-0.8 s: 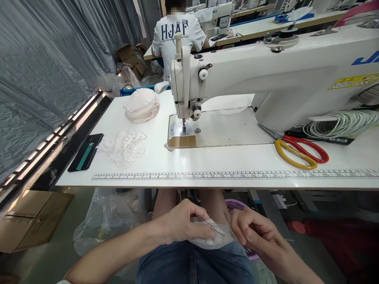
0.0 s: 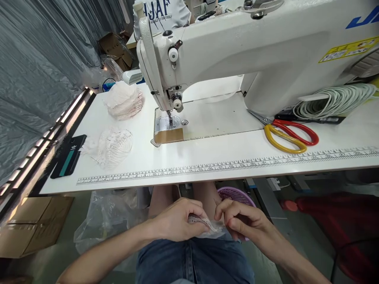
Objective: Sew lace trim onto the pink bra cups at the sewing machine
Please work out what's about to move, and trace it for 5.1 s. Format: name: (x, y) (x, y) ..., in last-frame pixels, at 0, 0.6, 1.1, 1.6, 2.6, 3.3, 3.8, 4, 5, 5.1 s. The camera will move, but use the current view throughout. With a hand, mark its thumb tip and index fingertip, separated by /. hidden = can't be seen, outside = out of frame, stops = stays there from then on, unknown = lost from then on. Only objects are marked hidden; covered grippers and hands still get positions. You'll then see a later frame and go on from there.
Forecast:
pale pink bra cup with lace: (210, 228) (209, 228) (211, 220) (206, 219) (209, 224) (206, 219) (199, 224) (199, 221) (194, 226) (195, 226)
left hand: (209, 228)/(212, 231) (215, 235)/(209, 237) (212, 222)/(210, 225) (208, 219)/(205, 223) (218, 227)/(211, 227) (215, 207)/(206, 222) (207, 213)/(208, 223) (206, 226)/(202, 223) (198, 220)/(192, 224) (201, 230)/(196, 224)
right hand: (227, 217)/(228, 230) (233, 233)/(225, 247) (266, 223)/(249, 220) (213, 214)/(209, 217) (226, 219)/(218, 218) (218, 233)/(216, 242) (211, 214)/(208, 218) (204, 213)/(209, 224) (197, 215)/(206, 225) (196, 214)/(205, 226)

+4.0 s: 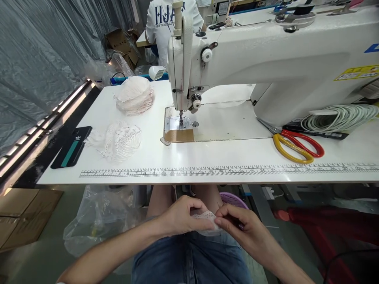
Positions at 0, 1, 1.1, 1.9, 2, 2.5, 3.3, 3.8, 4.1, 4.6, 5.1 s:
pale pink bra cup with lace: (208, 223) (206, 228) (206, 227) (201, 227) (201, 224) (166, 190) (168, 148) (169, 146) (173, 148) (176, 138) (176, 136)
left hand: (217, 228)/(210, 225) (212, 221)/(202, 225) (213, 232)/(206, 226) (208, 231)/(204, 226) (207, 226)/(202, 223) (183, 171)/(176, 172) (181, 133)/(174, 131) (178, 131)/(171, 127) (175, 123)/(180, 130) (176, 122)/(182, 125) (174, 119)/(178, 123)
right hand: (214, 216)/(218, 227) (210, 216)/(216, 228) (209, 215)/(216, 228) (207, 216)/(214, 231) (207, 212)/(214, 228) (185, 168)/(195, 180) (192, 131)/(184, 133) (194, 133)/(183, 138) (196, 137)/(184, 138) (198, 134)/(185, 132) (199, 136)/(185, 130)

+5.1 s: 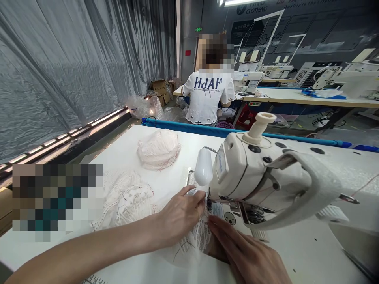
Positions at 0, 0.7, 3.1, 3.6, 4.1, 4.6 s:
pale pink lace piece: (127, 201) (127, 201) outside outside outside outside
left hand: (200, 206)/(204, 212) (194, 200)/(199, 206) unknown

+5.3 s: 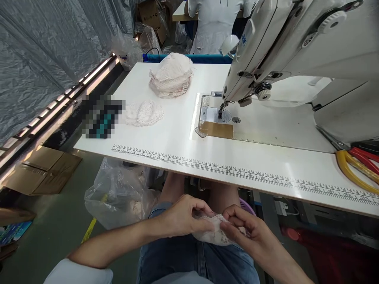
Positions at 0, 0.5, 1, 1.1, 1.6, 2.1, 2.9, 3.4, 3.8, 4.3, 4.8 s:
pale pink lace piece: (216, 228) (213, 229) (214, 229) (213, 229) (212, 232) (213, 233) (213, 236) (213, 237) (211, 235) (213, 234) (212, 232)
sheer mesh bra cup: (215, 233) (212, 233) (215, 230) (213, 231) (211, 234) (213, 237) (216, 241) (214, 243) (209, 242) (212, 239) (210, 238)
left hand: (218, 230)/(216, 222) (217, 237)/(213, 226) (212, 241)/(205, 229) (214, 237)/(204, 228) (216, 248)/(208, 227) (208, 225)/(209, 230) (208, 240)/(203, 233) (217, 244)/(211, 235) (214, 239)/(210, 234) (215, 239)/(213, 231) (215, 235)/(213, 231)
right hand: (221, 220)/(226, 228) (218, 224)/(220, 229) (223, 225)/(226, 230) (223, 225)/(226, 230) (222, 225)/(227, 230) (220, 227)/(217, 227) (214, 233)/(214, 241) (214, 232)/(215, 240) (212, 235)/(214, 239) (214, 230)/(218, 239) (215, 231)/(215, 236)

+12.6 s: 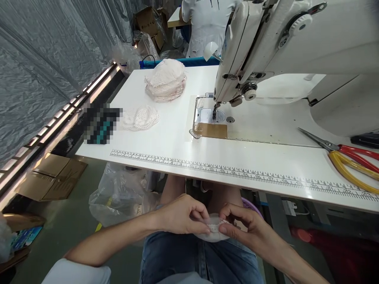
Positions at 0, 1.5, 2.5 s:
left hand: (210, 234)/(210, 230) (213, 249)/(207, 237) (202, 241)/(204, 236)
right hand: (217, 221)/(220, 226) (216, 224)/(222, 233) (211, 232)/(216, 239)

